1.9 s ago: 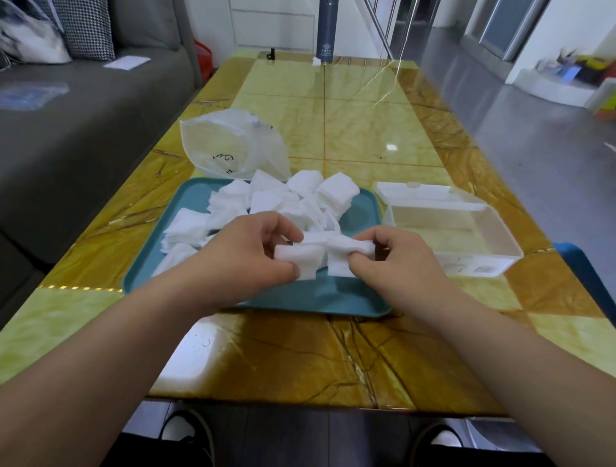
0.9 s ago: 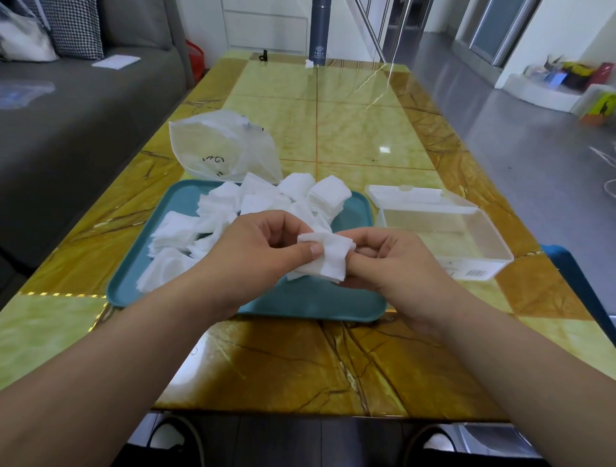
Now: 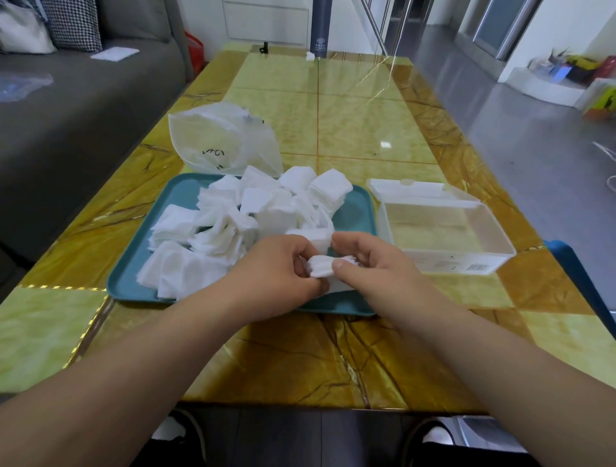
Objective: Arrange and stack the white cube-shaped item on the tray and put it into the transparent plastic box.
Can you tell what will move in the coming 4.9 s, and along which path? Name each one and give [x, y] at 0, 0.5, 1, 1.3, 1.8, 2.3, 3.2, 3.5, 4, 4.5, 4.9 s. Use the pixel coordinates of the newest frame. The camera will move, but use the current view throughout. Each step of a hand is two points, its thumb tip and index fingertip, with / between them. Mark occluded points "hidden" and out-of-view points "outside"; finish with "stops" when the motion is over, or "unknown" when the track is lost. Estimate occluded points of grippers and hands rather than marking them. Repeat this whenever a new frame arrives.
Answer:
stack of white cotton pads: [328, 269] [324, 263] [332, 267] [344, 254] [353, 245] [336, 258] [336, 266] [338, 261] [336, 257] [329, 260] [331, 264]
left hand: [327, 282]/[319, 273] [319, 267]/[317, 267] [322, 275]/[325, 267] [290, 249]/[287, 238] [320, 257]/[312, 227] [321, 273]/[325, 257] [323, 291]/[320, 275] [327, 283]/[330, 270] [325, 271]/[321, 259] [321, 262]/[314, 255] [325, 283]/[321, 257]
right hand: [336, 264]/[331, 235] [335, 274]/[324, 236] [337, 277]/[322, 262] [343, 261]/[348, 255] [355, 250]/[356, 240] [349, 261]/[340, 244] [345, 251]/[334, 245] [346, 251]/[334, 241] [349, 249]/[335, 239] [338, 279]/[319, 249] [342, 277]/[321, 245]

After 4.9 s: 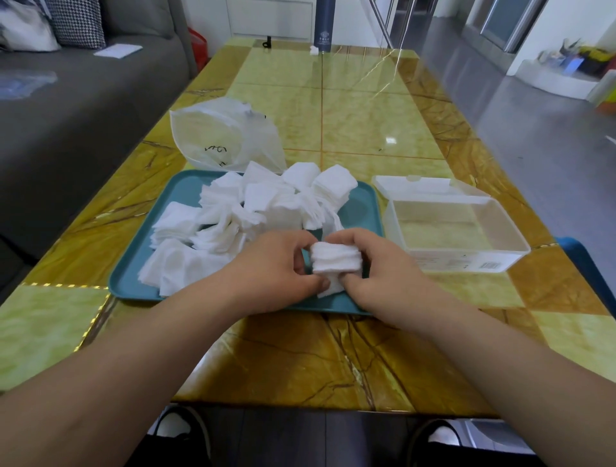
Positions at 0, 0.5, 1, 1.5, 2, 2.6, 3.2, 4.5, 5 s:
stack of white cotton pads: [335, 262] [331, 263] [328, 263] [336, 251] [348, 243] [442, 211] [418, 221] [410, 224] [410, 224]
transparent plastic box with lid: [451, 227] [451, 227] [451, 227] [451, 227] [451, 227] [451, 227] [466, 244] [460, 233] [460, 233]
left hand: [329, 281]/[325, 255] [343, 293]/[323, 265] [335, 277]/[318, 273] [326, 262]/[331, 243] [365, 262]/[354, 237] [420, 273]/[426, 229] [421, 260]/[423, 243] [326, 231]/[321, 233] [294, 215]/[290, 188]
right hand: [347, 275]/[325, 243] [348, 233]/[335, 225] [339, 238]/[323, 232] [338, 260]/[336, 232] [339, 245]/[350, 220] [451, 200]/[471, 226] [409, 221]/[436, 241] [334, 226]/[328, 206] [321, 222]/[322, 219]

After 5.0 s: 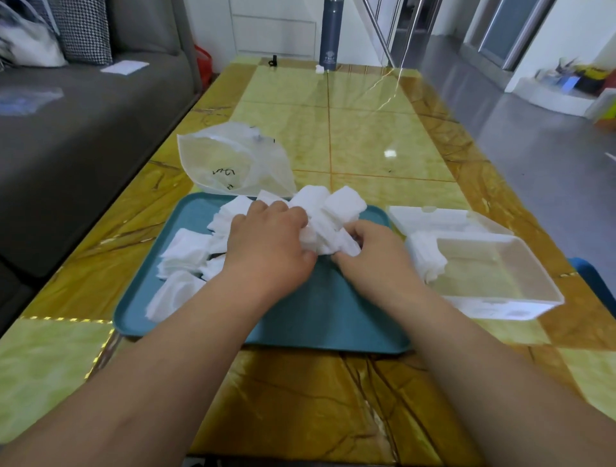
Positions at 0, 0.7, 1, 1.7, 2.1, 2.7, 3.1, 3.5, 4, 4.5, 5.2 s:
stack of white cotton pads: [345, 243] [373, 250] [375, 254] [355, 269] [346, 252] [354, 256] [356, 257] [376, 244] [350, 254] [349, 256] [360, 266]
small bunch of white cotton pads: hidden [332, 242] [333, 301] [327, 303] stops
left hand: [308, 245]/[303, 216] [322, 249]/[319, 248] [318, 300]/[329, 290] [342, 258]/[348, 224] [330, 236]/[332, 222] [341, 257]/[343, 224] [340, 258]/[356, 232] [319, 234]/[313, 217] [342, 254]/[337, 234] [346, 253]/[336, 240] [351, 256]/[345, 253]
right hand: [336, 251]/[337, 248] [367, 270]/[364, 233] [358, 288]/[367, 223] [367, 260]/[349, 237] [349, 281]/[352, 243] [369, 240]/[360, 245] [366, 248]/[363, 248] [385, 240]/[385, 242] [366, 249]/[345, 242] [366, 261]/[341, 247] [366, 235]/[343, 258]

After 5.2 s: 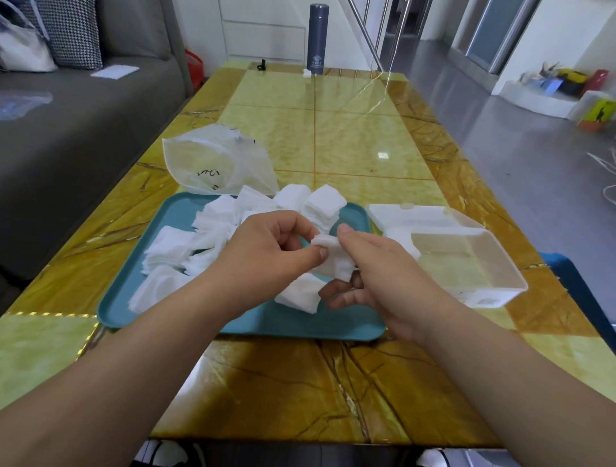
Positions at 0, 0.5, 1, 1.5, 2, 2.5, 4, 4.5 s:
stack of white cotton pads: [333, 257] [331, 257] [337, 253] [347, 246] [322, 255] [321, 252] [342, 251] [321, 263]
small bunch of white cotton pads: [301, 293] [301, 293] [307, 290] [300, 263] [319, 256] [319, 252] hidden hidden
left hand: [324, 248]/[318, 245] [319, 234]/[317, 248] [303, 288]/[311, 258] [296, 251]/[299, 245] [308, 256]/[310, 230] [319, 248]/[310, 228] [302, 286]/[301, 272] [315, 264]/[315, 252]
right hand: [338, 228]/[318, 251] [328, 235]/[315, 253] [340, 247]/[330, 250] [351, 241]/[340, 244] [327, 251]/[308, 242] [320, 262]/[304, 249] [340, 251]/[333, 246] [321, 266]/[303, 251]

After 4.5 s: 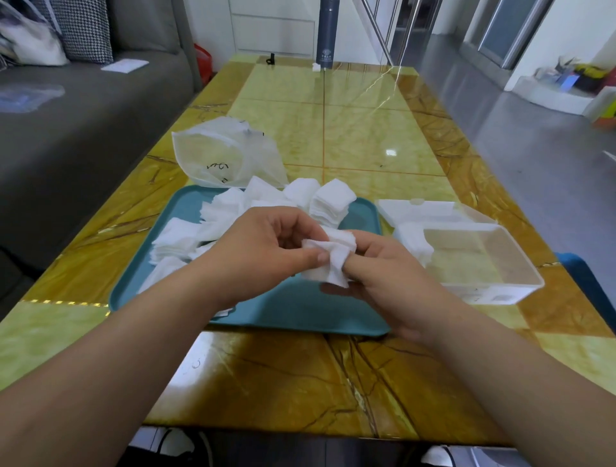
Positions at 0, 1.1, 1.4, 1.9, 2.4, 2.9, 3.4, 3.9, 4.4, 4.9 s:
stack of white cotton pads: [330, 256] [327, 257] [326, 263] [323, 263] [352, 241] [480, 234] [450, 251] [442, 258] hidden hidden
thick stack of white cotton pads: [332, 202] [332, 202] [332, 202] [332, 202] [332, 202] [332, 202] [332, 202] [332, 202] [332, 202] [320, 211]
transparent plastic box with lid: [461, 254] [461, 254] [461, 254] [461, 254] [461, 254] [461, 254] [475, 275] [473, 277] [484, 262] [484, 262]
left hand: [324, 257]/[325, 245] [328, 269]/[315, 268] [326, 276]/[313, 275] [328, 278]/[315, 277] [340, 237]/[343, 241] [427, 250]/[400, 218] [447, 287]/[412, 231] [450, 286]/[413, 234] [326, 220]/[323, 207] [289, 239]/[294, 214]
right hand: [331, 259]/[313, 244] [331, 270]/[319, 252] [330, 269]/[328, 231] [335, 286]/[326, 226] [354, 240]/[356, 219] [481, 233]/[518, 255] [449, 252]/[471, 272] [467, 261]/[483, 278] [364, 215]/[357, 204] [310, 224]/[315, 188]

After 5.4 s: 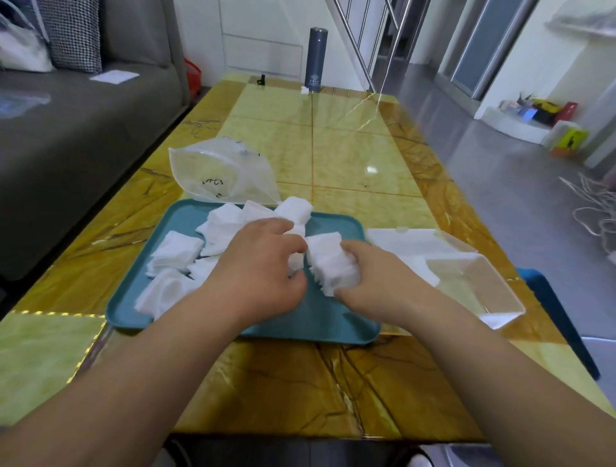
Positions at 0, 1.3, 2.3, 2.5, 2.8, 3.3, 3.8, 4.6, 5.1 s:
thin stack of white cotton pads: hidden [343, 266] [342, 263] [340, 260] [350, 251] [342, 264] [339, 266] [321, 295] [319, 297]
left hand: [299, 271]/[301, 256] [340, 268]/[330, 270] [333, 258]/[331, 262] [326, 253]/[334, 255] [305, 237]/[307, 241] [335, 252]/[331, 247] [336, 252]/[328, 252] [321, 304]/[310, 299] [320, 297]/[304, 303]
right hand: [340, 288]/[340, 243] [347, 274]/[350, 266] [349, 262]/[350, 237] [350, 257]/[351, 240] [368, 253]/[376, 249] [357, 254]/[346, 243] [354, 257]/[337, 248] [338, 294]/[337, 270] [332, 303]/[319, 278]

